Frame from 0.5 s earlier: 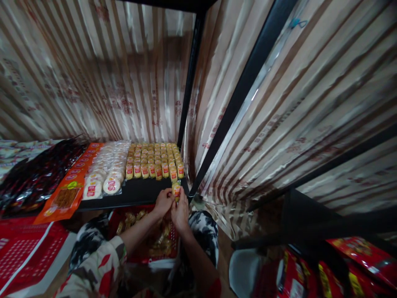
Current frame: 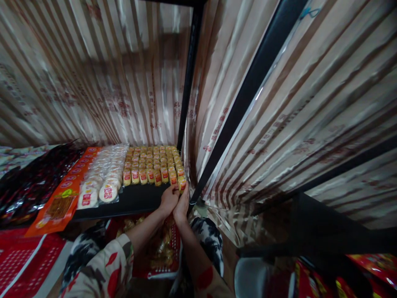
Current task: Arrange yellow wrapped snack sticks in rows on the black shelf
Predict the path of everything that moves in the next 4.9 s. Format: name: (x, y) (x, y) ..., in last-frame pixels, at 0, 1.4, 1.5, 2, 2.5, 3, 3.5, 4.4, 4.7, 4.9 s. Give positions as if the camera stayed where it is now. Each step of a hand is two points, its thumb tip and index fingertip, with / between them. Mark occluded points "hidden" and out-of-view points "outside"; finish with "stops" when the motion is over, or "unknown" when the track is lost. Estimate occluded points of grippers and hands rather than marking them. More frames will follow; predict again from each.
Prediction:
yellow wrapped snack pack: hidden hidden hidden hidden hidden (154, 230) (153, 225) (162, 187) (164, 182) (165, 181)
left hand: (177, 192)/(179, 187) (171, 200)/(177, 197) (169, 205)/(176, 204) (150, 244)/(155, 243) (156, 249)/(159, 242) (152, 242)/(153, 241) (148, 237)/(144, 236) (159, 194)/(159, 190) (162, 189)/(160, 185) (162, 187)/(161, 183)
right hand: (181, 195)/(187, 182) (174, 201)/(175, 190) (172, 207)/(172, 195) (156, 240)/(153, 239) (158, 240)/(158, 233) (156, 230)/(154, 227) (149, 228)/(153, 222) (164, 202)/(163, 189) (166, 198)/(164, 188) (167, 197)/(164, 186)

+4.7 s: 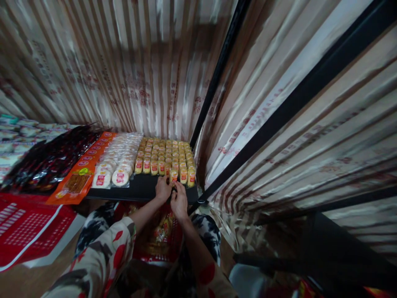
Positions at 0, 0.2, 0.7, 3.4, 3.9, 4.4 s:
left hand: (171, 182)/(169, 178) (172, 180)/(171, 177) (172, 181)/(173, 176) (153, 242)/(153, 239) unknown

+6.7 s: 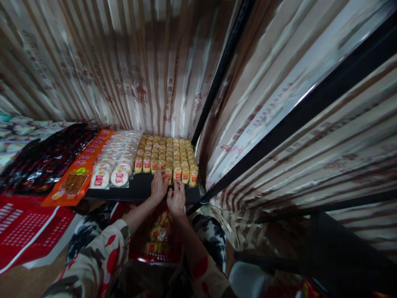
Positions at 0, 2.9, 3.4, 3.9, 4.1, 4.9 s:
yellow wrapped snack pack: hidden hidden (153, 224) (156, 211) (147, 205) (148, 199)
left hand: (166, 178)/(165, 173) (144, 236)/(140, 237) (149, 232)/(146, 235) (147, 218)/(145, 220) (136, 206)/(139, 207) (138, 198)/(140, 199)

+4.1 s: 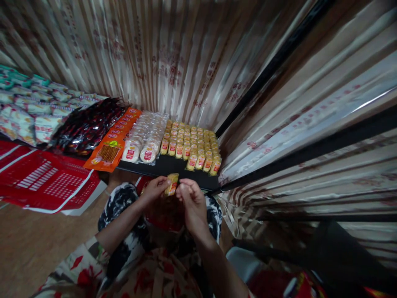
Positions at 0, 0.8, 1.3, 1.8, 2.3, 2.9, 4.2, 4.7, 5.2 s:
yellow wrapped snack pack: (172, 184) (171, 179) (177, 180) (179, 173) (179, 157) stops
left hand: (172, 182)/(171, 184) (171, 176)/(171, 178) (173, 185)/(172, 183) (177, 175)/(176, 173) (177, 158)/(175, 159) (178, 156)/(175, 155) unknown
right hand: (180, 187)/(178, 181) (173, 182)/(174, 178) (182, 182)/(183, 177) (181, 175)/(183, 165) (188, 173)/(187, 164) (190, 175)/(188, 166) (158, 213)/(157, 213) (160, 212)/(161, 211) (165, 203)/(163, 200)

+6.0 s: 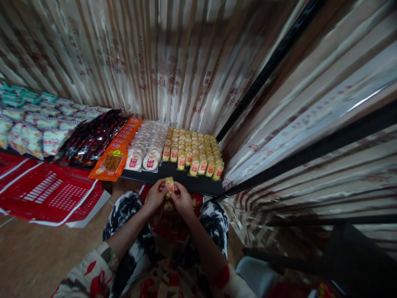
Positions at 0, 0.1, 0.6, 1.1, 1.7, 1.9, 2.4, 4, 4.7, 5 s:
yellow wrapped snack pack: (169, 185) (170, 183) (180, 169) (187, 169) (189, 164) stops
left hand: (168, 188)/(168, 183) (169, 184)/(169, 179) (178, 168)/(176, 163) (186, 168)/(184, 162) (188, 164)/(185, 158) (188, 165)/(186, 158) (187, 165)/(185, 164) (160, 210)/(161, 212) (162, 210)/(162, 213) (162, 203)/(164, 205)
right hand: (171, 192)/(172, 184) (172, 191)/(173, 182) (187, 179)/(185, 170) (195, 182)/(192, 170) stops

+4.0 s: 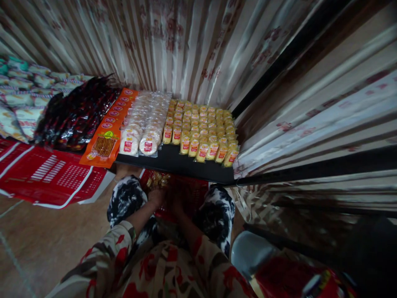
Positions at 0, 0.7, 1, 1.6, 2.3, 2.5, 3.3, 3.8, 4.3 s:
yellow wrapped snack pack: hidden hidden hidden (173, 197) (170, 204) (167, 202) (170, 197) (171, 169) (170, 150)
left hand: (162, 194)/(163, 195) (164, 194)/(164, 196) (164, 187)/(166, 189) (168, 190)/(170, 182) (161, 205)/(165, 197) (159, 205)/(165, 194) (170, 205)/(173, 191) (170, 176)/(170, 167) (169, 156)/(168, 150)

